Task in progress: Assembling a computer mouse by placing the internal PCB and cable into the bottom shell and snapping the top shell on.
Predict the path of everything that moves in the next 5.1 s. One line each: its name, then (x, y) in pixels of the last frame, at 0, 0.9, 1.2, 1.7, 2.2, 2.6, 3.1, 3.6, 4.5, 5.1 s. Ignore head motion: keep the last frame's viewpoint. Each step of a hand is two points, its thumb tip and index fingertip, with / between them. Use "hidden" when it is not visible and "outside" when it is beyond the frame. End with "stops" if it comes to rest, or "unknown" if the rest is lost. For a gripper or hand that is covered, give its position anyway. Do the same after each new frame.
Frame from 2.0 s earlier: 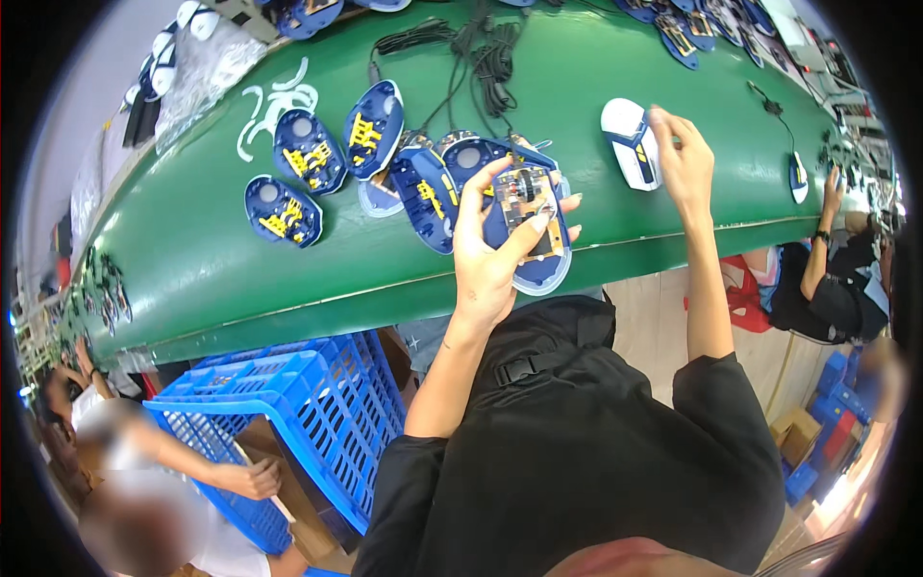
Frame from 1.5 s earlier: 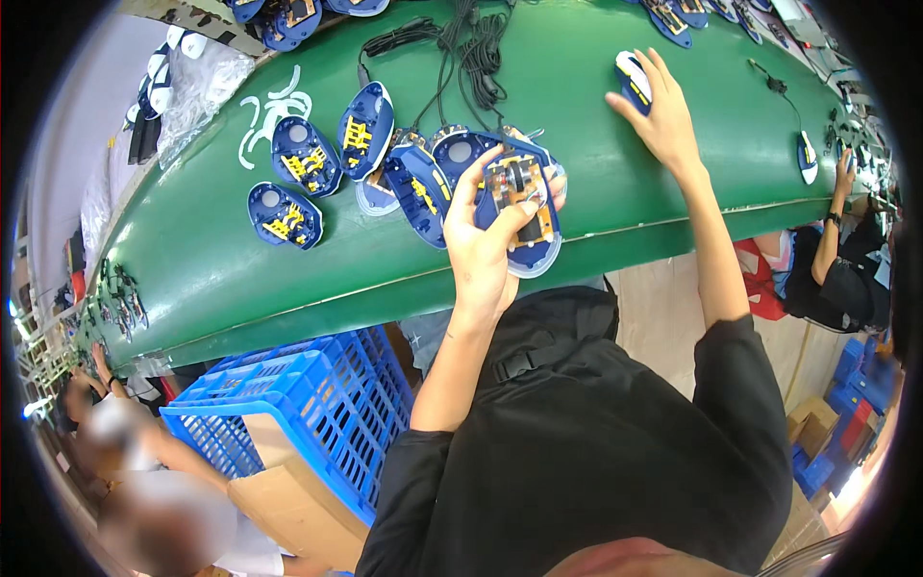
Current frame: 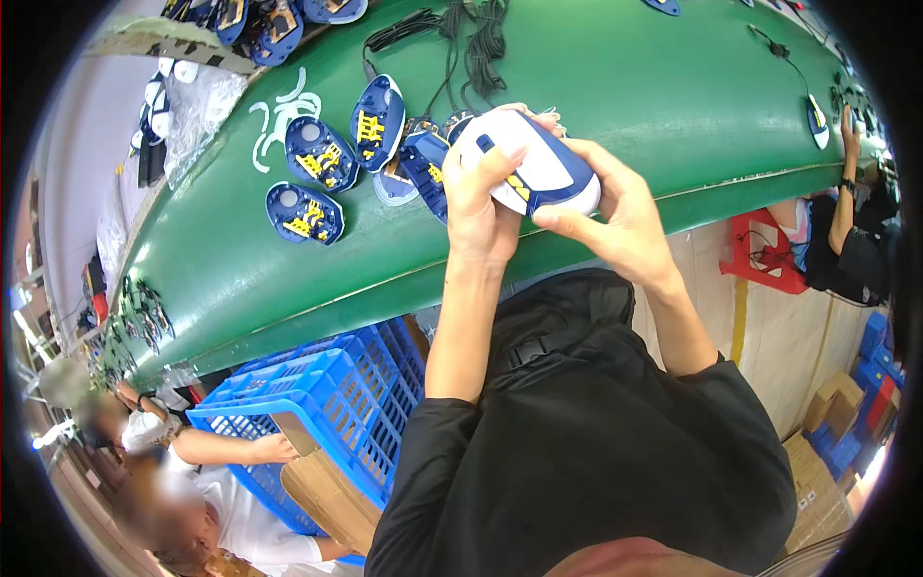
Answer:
white and blue mouse top shell: (528, 162) (522, 171) (508, 174) (517, 154) (500, 183) (542, 102) (492, 125) (773, 44) (743, 112) (743, 112)
mouse base with PCB and cable: (522, 173) (540, 142) (527, 140) (522, 157) (512, 155) (538, 120) (482, 155) hidden hidden hidden
mouse base with PCB and cable: hidden hidden hidden hidden hidden hidden hidden (525, 142) (568, 123) (505, 135)
blue mouse shell with yellow insert: (320, 153) (320, 153) (320, 153) (320, 153) (320, 153) (320, 153) (320, 153) (320, 153) (318, 188) (339, 191)
blue mouse shell with yellow insert: (304, 213) (304, 213) (304, 213) (304, 213) (304, 213) (304, 213) (304, 213) (304, 213) (298, 250) (317, 240)
left hand: (522, 146)/(520, 110) (506, 169)/(505, 112) (495, 161)/(493, 109) (537, 156)/(502, 102) (464, 166)/(465, 128) (522, 116)/(508, 85) (557, 159)/(490, 100) (399, 180)/(368, 155) (321, 236)/(306, 210) (546, 97)/(555, 79)
right hand: (538, 214)/(548, 146) (564, 212)/(558, 136) (541, 219)/(549, 137) (541, 185)/(556, 133) (525, 223)/(545, 152) (584, 116)/(572, 84) (550, 150)/(529, 116) (811, 76)/(786, 52) (563, 49)/(561, 52) (588, 61)/(583, 38)

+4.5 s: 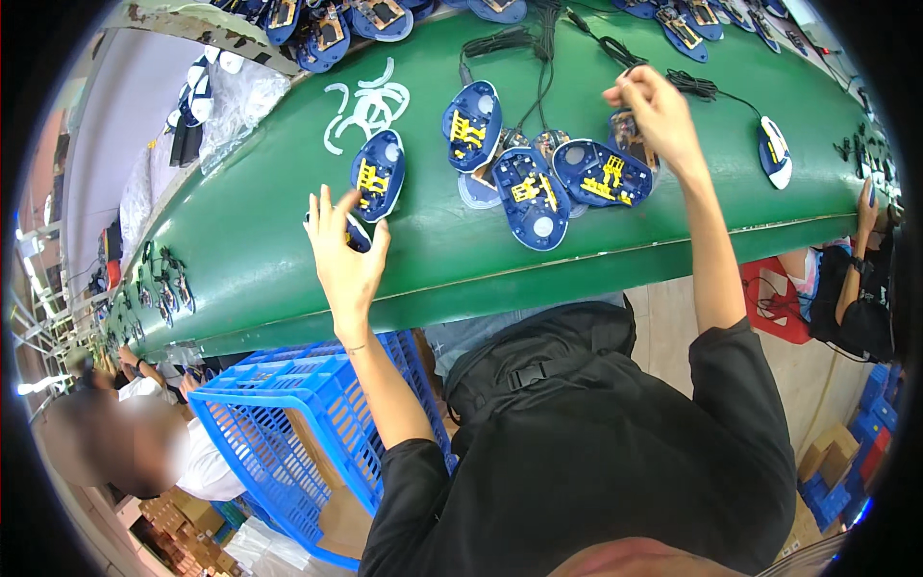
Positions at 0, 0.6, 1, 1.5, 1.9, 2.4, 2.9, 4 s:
white and blue mouse top shell: (601, 173) (601, 173) (601, 173) (653, 176) (665, 159) (580, 155) (575, 177) (729, 141)
mouse base with PCB and cable: (633, 141) (605, 137) (592, 151) (561, 159) (572, 161) (565, 160) (574, 181) hidden
white and blue mouse top shell: (531, 196) (531, 196) (531, 196) (531, 196) (531, 196) (531, 196) (531, 196) (658, 179)
blue mouse shell with yellow insert: (376, 175) (415, 173) stops
blue mouse shell with yellow insert: (350, 231) (386, 216) stops
left hand: (370, 223)/(359, 195) (616, 117)/(618, 103) (596, 127)/(591, 117) (554, 132)/(545, 119) (582, 152)/(564, 127) (509, 131)/(569, 116) (549, 165)/(564, 133) (587, 198)/(565, 184)
right hand: (620, 78)/(616, 80) (651, 90)/(647, 70) (602, 171)/(607, 156) (650, 204)/(650, 139) (658, 166)/(673, 129) (560, 181)/(566, 126) (592, 228)/(640, 158) (668, 165)/(679, 141)

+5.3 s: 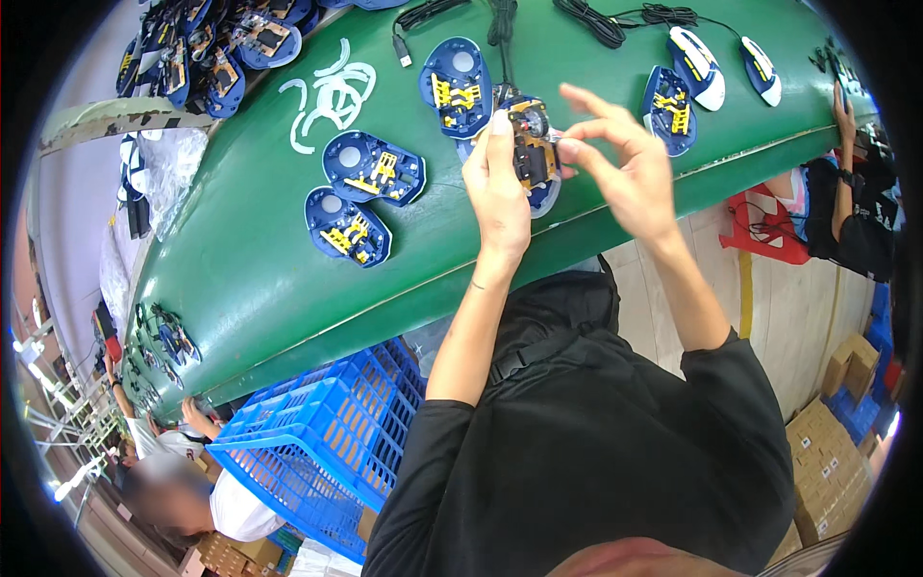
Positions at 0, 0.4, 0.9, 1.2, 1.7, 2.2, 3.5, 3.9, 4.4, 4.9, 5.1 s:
white and blue mouse top shell: (669, 111) (669, 111) (670, 122) (652, 122) (546, 161) (544, 142) (575, 149) (564, 150) (580, 154) (593, 207) (608, 188)
mouse base with PCB and cable: (531, 153) (522, 160) (522, 164) (531, 175) (517, 174) (521, 152) (550, 158) (540, 159) (583, 161) (607, 187) (628, 169)
left hand: (499, 117)/(543, 117) (534, 133)/(516, 120) (528, 134)/(520, 117) (538, 140)/(533, 120) (484, 144)/(537, 112) (529, 126)/(537, 100) (510, 132)/(556, 99) (553, 136)/(570, 113) (564, 156)/(561, 116) (506, 234)/(535, 164) (553, 183)/(560, 140)
right hand: (571, 146)/(566, 133) (631, 146)/(626, 115) (706, 144)/(700, 113) (643, 124)/(664, 90) (531, 187)/(531, 129) (552, 179)/(547, 112) (559, 171)/(572, 107) (579, 175)/(602, 96) (598, 199)/(623, 141) (589, 253)/(643, 171) (606, 236)/(632, 184)

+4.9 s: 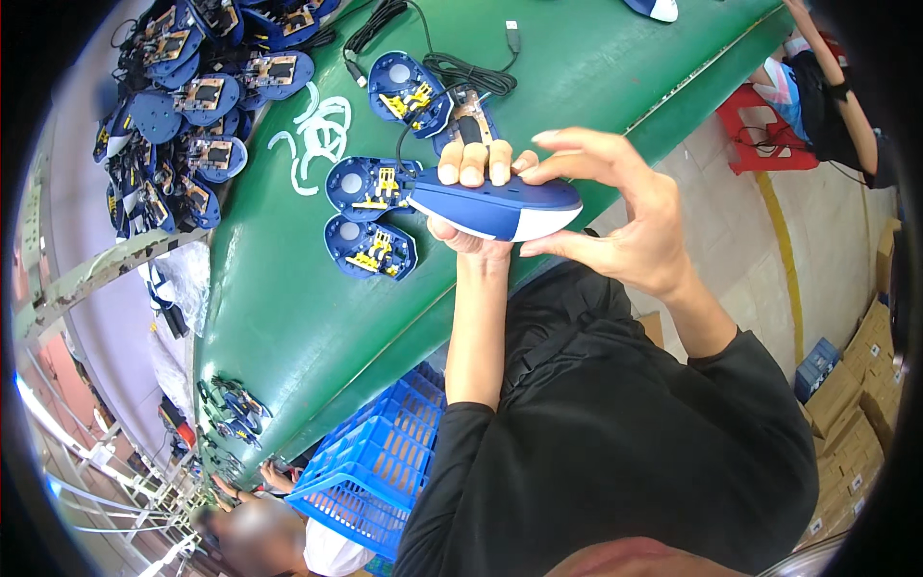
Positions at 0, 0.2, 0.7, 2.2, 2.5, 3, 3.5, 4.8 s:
white and blue mouse top shell: (495, 211) (519, 177) (520, 174) (564, 10) stops
mouse base with PCB and cable: (495, 188) (517, 157) hidden hidden hidden hidden hidden hidden
white and blue mouse top shell: (408, 94) (408, 94) (408, 94) (425, 73) (345, 165) (365, 103) (418, 134) (418, 134)
mouse base with PCB and cable: (467, 123) (467, 123) (467, 123) (455, 108) (378, 186) (375, 190) (370, 252) (378, 274)
blue mouse shell with yellow insert: (372, 186) (372, 186) (372, 186) (349, 186) (279, 280) (287, 270) stops
blue mouse shell with yellow insert: (371, 247) (371, 247) (371, 247) (347, 246) (284, 322) (305, 304) stops
left hand: (443, 257)/(450, 180) (474, 190)/(479, 140) (480, 152)/(493, 131) (428, 178)/(415, 165) (318, 264)/(304, 250) (423, 176)/(366, 191) (392, 216)/(386, 184) (413, 229)/(395, 222)
right hand: (537, 245)/(551, 144) (554, 219)/(553, 159) (549, 198)/(546, 158) (454, 115)/(440, 65) (387, 194)/(363, 153) (426, 131)/(415, 77) (423, 201)/(403, 185) (384, 213)/(374, 208)

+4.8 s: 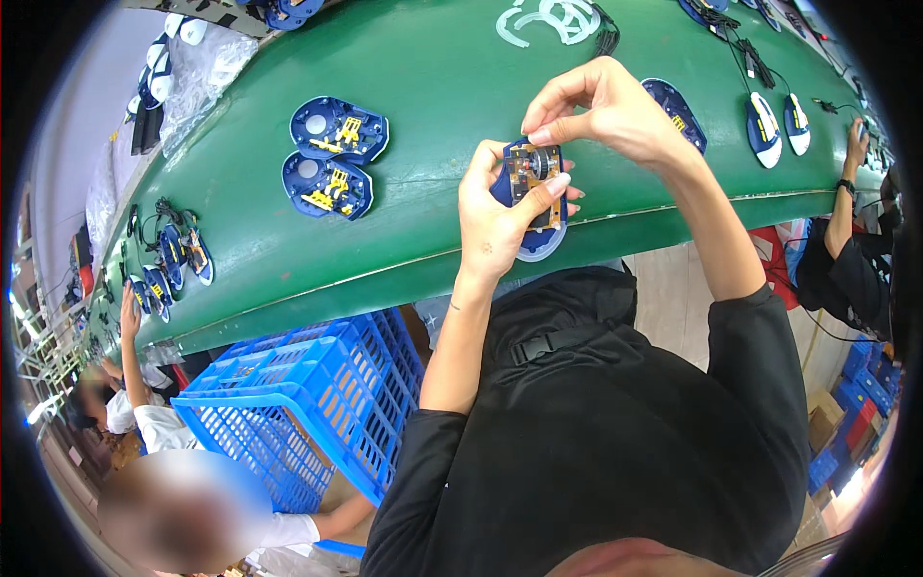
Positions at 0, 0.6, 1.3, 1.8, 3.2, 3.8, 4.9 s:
white and blue mouse top shell: (675, 115) (675, 115) (687, 113) (678, 166) (541, 156) (565, 188) (783, 126)
mouse base with PCB and cable: (535, 196) (537, 198) (521, 186) (512, 194) (535, 167) (565, 173) hidden
left hand: (564, 176)/(537, 156) (568, 181)/(532, 166) (536, 162)/(521, 151) (525, 169)/(514, 156) (514, 144)/(529, 113) (524, 181)/(532, 144) (500, 152)/(476, 115)
right hand: (543, 141)/(530, 128) (537, 146)/(522, 110) (663, 118)/(700, 87) (701, 190)/(655, 98) (568, 205)/(599, 136) (577, 224)/(592, 170) (815, 158)/(799, 135)

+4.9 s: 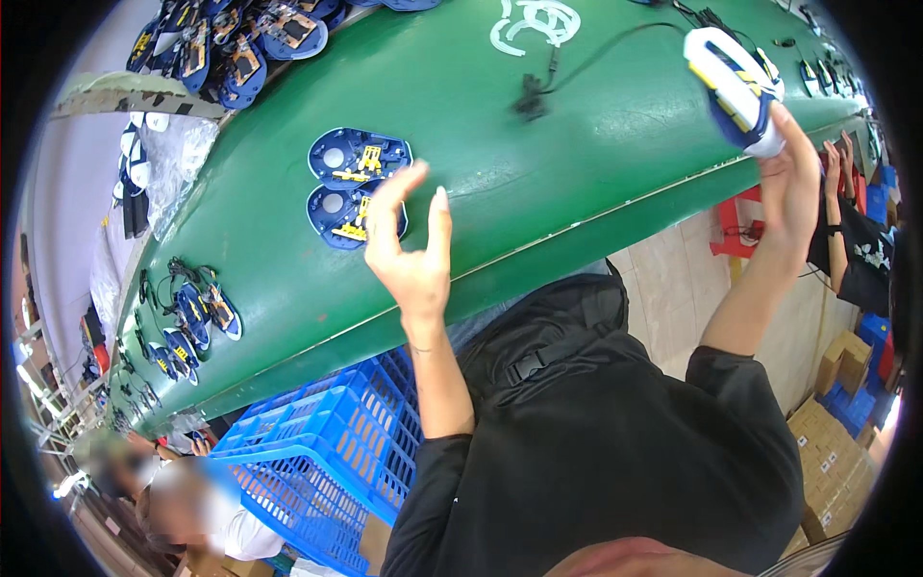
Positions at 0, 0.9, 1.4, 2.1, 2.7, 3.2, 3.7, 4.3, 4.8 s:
white and blue mouse top shell: (733, 89) (720, 137) (720, 137) (720, 137) (720, 137) (720, 137) hidden hidden hidden
blue mouse shell with yellow insert: (359, 157) (370, 190) (406, 197) (404, 205) (409, 212) (411, 220) (400, 221) (394, 229) (399, 236)
blue mouse shell with yellow insert: (350, 213) (332, 234) (351, 224) (345, 226) (349, 227) stops
bunch of white curved plastic strips: (535, 23) (464, 27) (236, 188) (247, 177) (239, 183) (238, 211) (222, 180) (252, 183) hidden
left hand: (442, 196)/(410, 166) (436, 208)/(418, 217) (456, 209)/(442, 217) (440, 216)/(432, 222) (449, 217)/(438, 229) (449, 220)/(438, 227) (445, 229)/(436, 226) (447, 233)/(442, 231) (447, 236)/(440, 238)
right hand: (782, 113)/(760, 92) (477, 52)/(477, 15) (246, 182)/(222, 180) (389, 81)/(376, 73) (236, 181)/(224, 156) (245, 234)/(224, 221) (213, 207)/(202, 181) (270, 197)/(245, 192) (249, 172)/(242, 169)

